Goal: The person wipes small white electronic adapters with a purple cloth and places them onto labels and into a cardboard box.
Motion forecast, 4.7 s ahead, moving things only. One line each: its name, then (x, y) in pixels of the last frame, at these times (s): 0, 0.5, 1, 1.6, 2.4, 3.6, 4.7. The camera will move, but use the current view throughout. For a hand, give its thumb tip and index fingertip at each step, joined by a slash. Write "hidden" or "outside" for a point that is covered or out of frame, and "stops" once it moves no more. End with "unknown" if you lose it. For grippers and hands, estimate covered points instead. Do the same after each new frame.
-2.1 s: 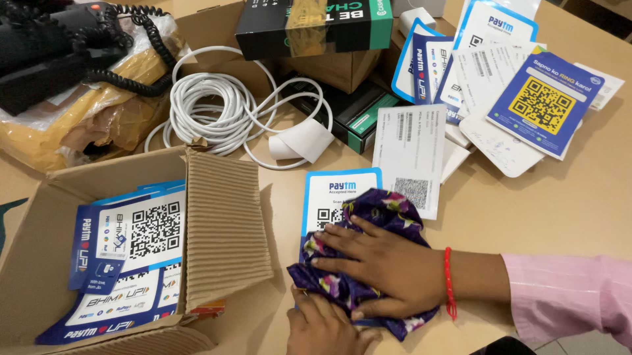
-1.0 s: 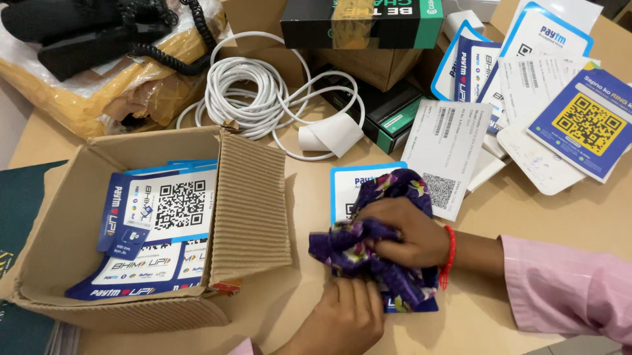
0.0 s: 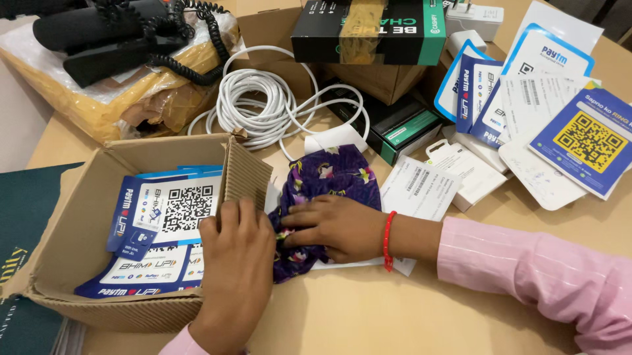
purple floral cloth: (324, 197) (399, 237) (486, 213) (369, 267) (369, 267) (369, 267) (502, 234)
blue and white Paytm QR sticker: (331, 242) (310, 223) (181, 138) (46, 142) (154, 229) (148, 253) (151, 247)
left hand: (258, 247)/(254, 229) (254, 230)/(252, 220) (103, 189)/(80, 179) outside (46, 180)/(57, 188) (86, 191)/(68, 188) (422, 211)/(424, 204)
right hand: (325, 242)/(282, 237) (407, 286)/(371, 279) (478, 252)/(442, 203) (159, 181)/(110, 94) (171, 248)/(172, 243) (149, 275)/(98, 262) (473, 289)/(463, 258)

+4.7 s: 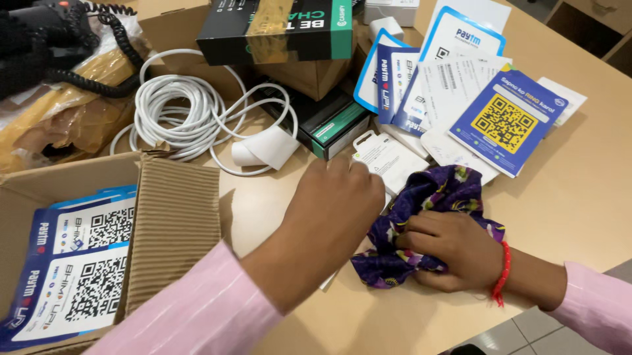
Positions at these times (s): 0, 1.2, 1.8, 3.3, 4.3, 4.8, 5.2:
purple floral cloth: (430, 222) (436, 221) (428, 205) (303, 172) (270, 241) (358, 248) (411, 213)
blue and white Paytm QR sticker: (454, 51) (337, 79) (317, 250) (297, 236) (335, 302) (274, 276) (257, 270)
left hand: (355, 210)/(357, 203) (284, 56)/(275, 80) (280, 300)/(274, 276) (309, 306)/(316, 280) (255, 273)/(255, 247) (249, 246)/(251, 225) (186, 275)/(198, 246)
right hand: (416, 275)/(404, 247) (426, 274)/(411, 244) (440, 239)/(426, 214) (300, 169)/(295, 167) (290, 303)/(235, 280) (379, 310)/(322, 302) (425, 256)/(387, 215)

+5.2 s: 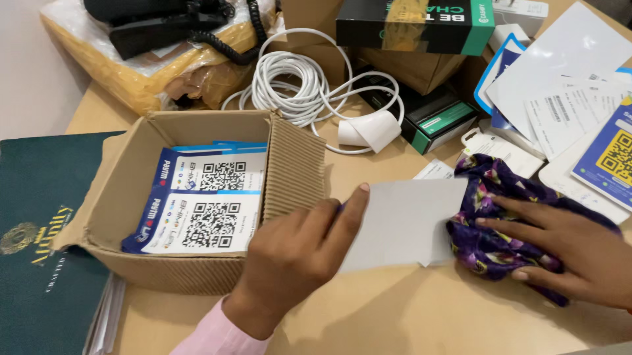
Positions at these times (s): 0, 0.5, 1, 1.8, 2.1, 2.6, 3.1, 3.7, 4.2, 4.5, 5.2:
purple floral cloth: (513, 222) (411, 287) (411, 287) (411, 287) (411, 287) (411, 287) (411, 287) (538, 245) (515, 268) stops
blue and white Paytm QR sticker: (405, 223) (214, 162) (155, 177) (204, 209) (200, 208) (199, 194) stops
plain white sheet: (558, 61) (558, 61) (558, 61) (558, 61) (558, 61) (558, 61) (558, 61) (558, 61) (558, 61) (563, 69) (530, 33)
left hand: (333, 213)/(358, 188) (101, 176)/(87, 182) outside (148, 174)/(121, 169) (147, 175)/(122, 170) (165, 151)/(147, 139) (455, 325)/(485, 270) (497, 202)/(485, 194) (529, 133)/(510, 135) (509, 114)/(492, 99) (541, 15)/(529, 12)
right hand: (522, 267)/(487, 219) (277, 191)/(235, 108) (195, 159)/(171, 160) (241, 208)/(167, 210) (240, 242)/(167, 233) (249, 195)/(212, 183) (521, 206)/(474, 173) (531, 275)/(511, 237) (526, 293)/(530, 261) (527, 292)/(531, 259) (520, 285)/(518, 253)

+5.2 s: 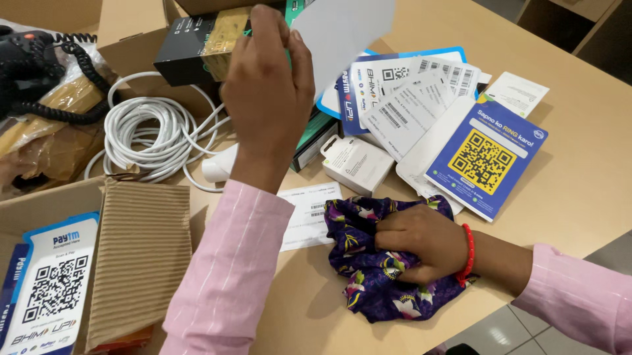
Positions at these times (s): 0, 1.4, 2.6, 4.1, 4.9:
purple floral cloth: (390, 258) (355, 276) (349, 138) (287, 282) (278, 308)
plain white sheet: (341, 35) (295, 248) (225, 250) outside outside
left hand: (294, 33)/(281, 33) (318, 351)/(313, 332) (102, 244)/(99, 246) outside outside
right hand: (397, 278)/(389, 248) (388, 294)/(364, 254) (359, 173)/(358, 125) (317, 350)/(262, 309) outside

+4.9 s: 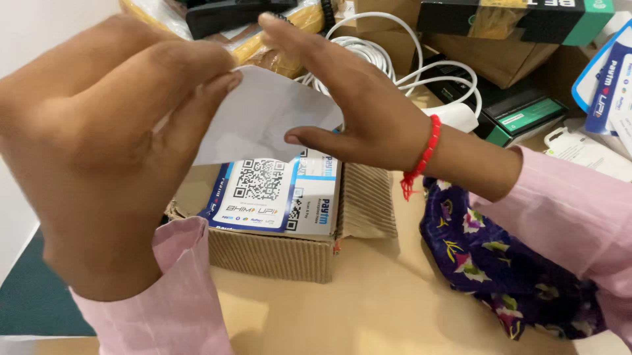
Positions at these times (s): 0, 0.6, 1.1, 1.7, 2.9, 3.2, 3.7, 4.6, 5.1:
purple floral cloth: (499, 266) (499, 266) (499, 266) (499, 266) (441, 252) (469, 280) stops
plain white sheet: (262, 118) (287, 179) (299, 182) (292, 208) (296, 181) stops
blue card with yellow QR code: hidden hidden hidden hidden outside (623, 194) (536, 186) (521, 179) (521, 125)
white card with ink stamps: outside outside outside outside outside outside outside outside (536, 181)
left hand: (219, 73)/(197, 49) (180, 62)/(166, 46) (223, 83)/(206, 70) (326, 147)/(304, 120) (498, 326)/(497, 289) (547, 252)/(502, 244) (507, 198)/(506, 203) (495, 193)/(495, 182) (505, 194)/(499, 171)
right hand: (297, 130)/(285, 34) (316, 185)/(268, 179) (334, 178)/(297, 199) (310, 228)/(287, 222) outside outside outside outside (568, 139)/(580, 127)

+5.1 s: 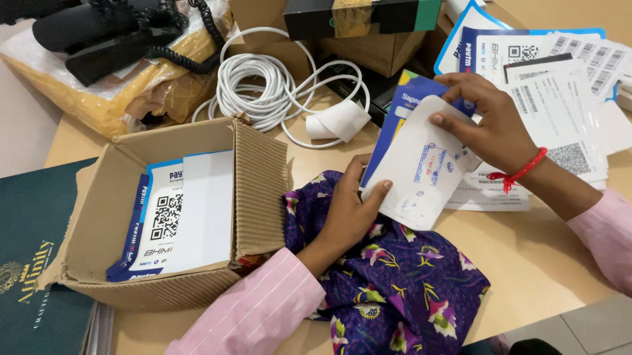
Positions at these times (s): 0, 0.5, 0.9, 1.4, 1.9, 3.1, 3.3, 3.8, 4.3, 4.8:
blue card with yellow QR code: (400, 113) (393, 142) (385, 135) (273, 108) (158, 161) hidden hidden hidden hidden hidden
white card with ink stamps: (425, 163) (427, 169) (406, 177) (295, 154) (170, 160) (188, 180) stops
stack of white barcode labels: (558, 118) (558, 118) (558, 118) (558, 118) (558, 118) (558, 118) (558, 118) (544, 134) (527, 120) (537, 116)
left hand: (392, 183)/(385, 162) (396, 184)/(389, 179) (386, 177)/(375, 174) (252, 173)/(231, 175) (16, 148)/(34, 142) (180, 177)/(163, 158) (272, 214)/(260, 181) (453, 240)/(443, 211) (499, 224)/(498, 175) (509, 178)/(491, 148)
right hand: (433, 121)/(442, 108) (431, 115)/(436, 104) (421, 113)/(429, 124) (319, 118)/(309, 108) (205, 141)/(197, 131) (253, 179)/(211, 152) (422, 157)/(397, 111) (550, 146)/(599, 97) (528, 142)/(568, 97) (507, 152)/(543, 100)

